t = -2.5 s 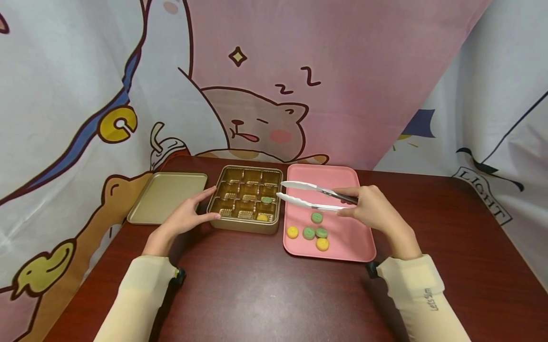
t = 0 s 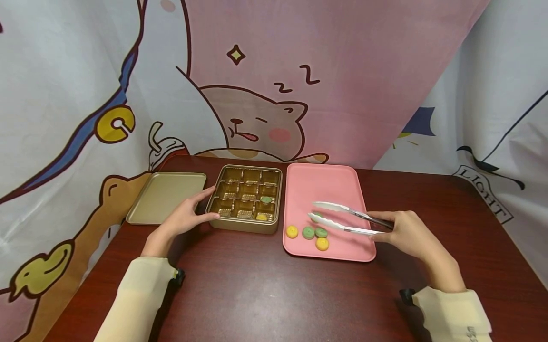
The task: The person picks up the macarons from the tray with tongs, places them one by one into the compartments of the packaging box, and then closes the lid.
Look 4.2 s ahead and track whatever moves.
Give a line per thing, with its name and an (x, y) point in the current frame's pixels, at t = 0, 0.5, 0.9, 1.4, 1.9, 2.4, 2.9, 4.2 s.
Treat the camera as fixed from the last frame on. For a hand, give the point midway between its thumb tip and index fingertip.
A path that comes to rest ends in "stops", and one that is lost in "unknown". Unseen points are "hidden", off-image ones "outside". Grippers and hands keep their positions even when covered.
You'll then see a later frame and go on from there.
green macaron: (316, 218) (316, 218) (317, 216) (317, 216) (317, 215) (316, 213) (316, 211) (309, 202)

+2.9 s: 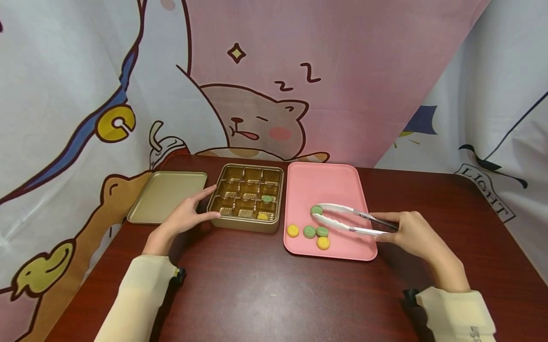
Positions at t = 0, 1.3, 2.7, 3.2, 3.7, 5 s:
metal tongs with white tips: (355, 219) (348, 211) (332, 200) (325, 194) (320, 190) (309, 183)
green macaron: (317, 210) (310, 202) (295, 191) (289, 187) (284, 182) (275, 176)
right hand: (379, 227) (374, 219) (359, 207) (351, 201) (345, 197) (331, 188)

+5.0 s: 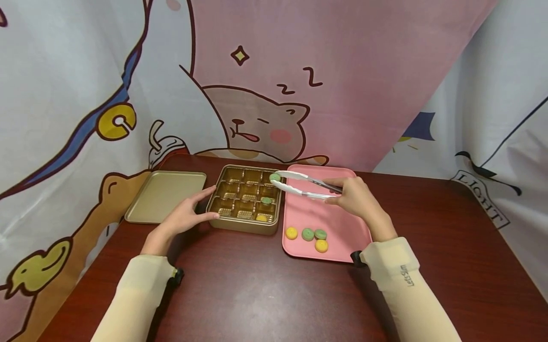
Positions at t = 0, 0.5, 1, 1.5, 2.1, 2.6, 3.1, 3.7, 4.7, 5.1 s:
metal tongs with white tips: (308, 185) (307, 185) (309, 185) (315, 186) (323, 191) (330, 198) (340, 207) (354, 220) (361, 234) (363, 236)
right hand: (331, 190) (329, 190) (332, 191) (339, 193) (348, 199) (356, 208) (366, 216) (378, 228) (386, 242) (388, 243)

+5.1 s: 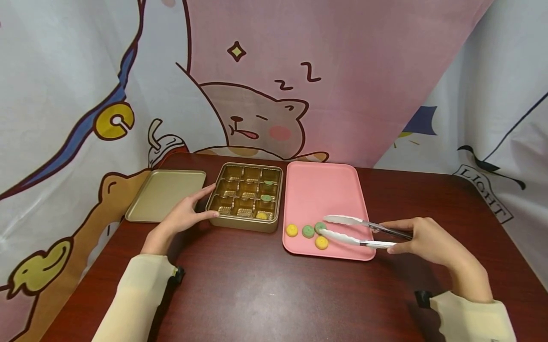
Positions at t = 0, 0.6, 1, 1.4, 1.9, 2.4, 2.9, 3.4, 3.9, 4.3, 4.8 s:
metal tongs with white tips: (364, 233) (361, 231) (363, 233) (363, 233) (362, 231) (359, 228) (353, 223) (344, 218) (333, 213) (324, 210) (314, 208)
green macaron: (320, 227) (322, 224) (322, 223) (322, 223) (321, 221) (318, 218) (313, 214) (303, 209) (293, 205) (284, 202) (274, 201)
right hand: (389, 240) (384, 239) (387, 241) (388, 240) (387, 238) (385, 235) (379, 230) (371, 225) (361, 220) (350, 216) (340, 213)

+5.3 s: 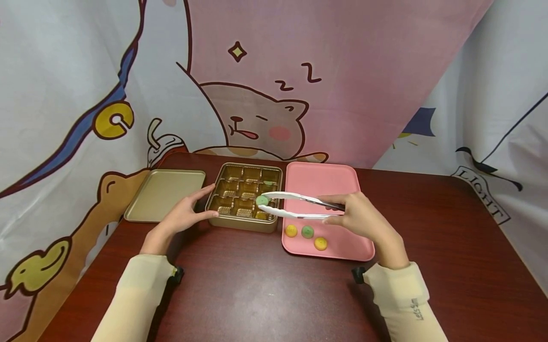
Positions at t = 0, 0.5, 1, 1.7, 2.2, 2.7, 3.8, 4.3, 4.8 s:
metal tongs with white tips: (302, 206) (292, 206) (286, 207) (288, 207) (298, 205) (309, 206) (330, 218) (339, 228) (346, 235)
green macaron: (262, 200) (252, 203) (246, 204) (244, 213) stops
right hand: (327, 211) (315, 212) (308, 211) (312, 210) (321, 210) (333, 213) (355, 226) (363, 234) (371, 242)

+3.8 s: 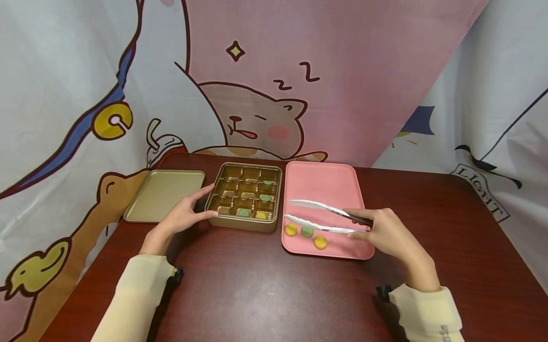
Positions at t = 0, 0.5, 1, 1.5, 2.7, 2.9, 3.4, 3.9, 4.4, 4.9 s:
metal tongs with white tips: (329, 218) (338, 227) (345, 234) (347, 237) (347, 228) (347, 228) (347, 227) (345, 225) (341, 220) (336, 214)
green macaron: (307, 231) (307, 231) (307, 231) (308, 229) (309, 222) (309, 219) (308, 218) (307, 216) (302, 211) (295, 206)
right hand: (354, 225) (362, 233) (370, 241) (371, 244) (373, 235) (373, 234) (372, 233) (372, 230) (367, 226) (362, 221)

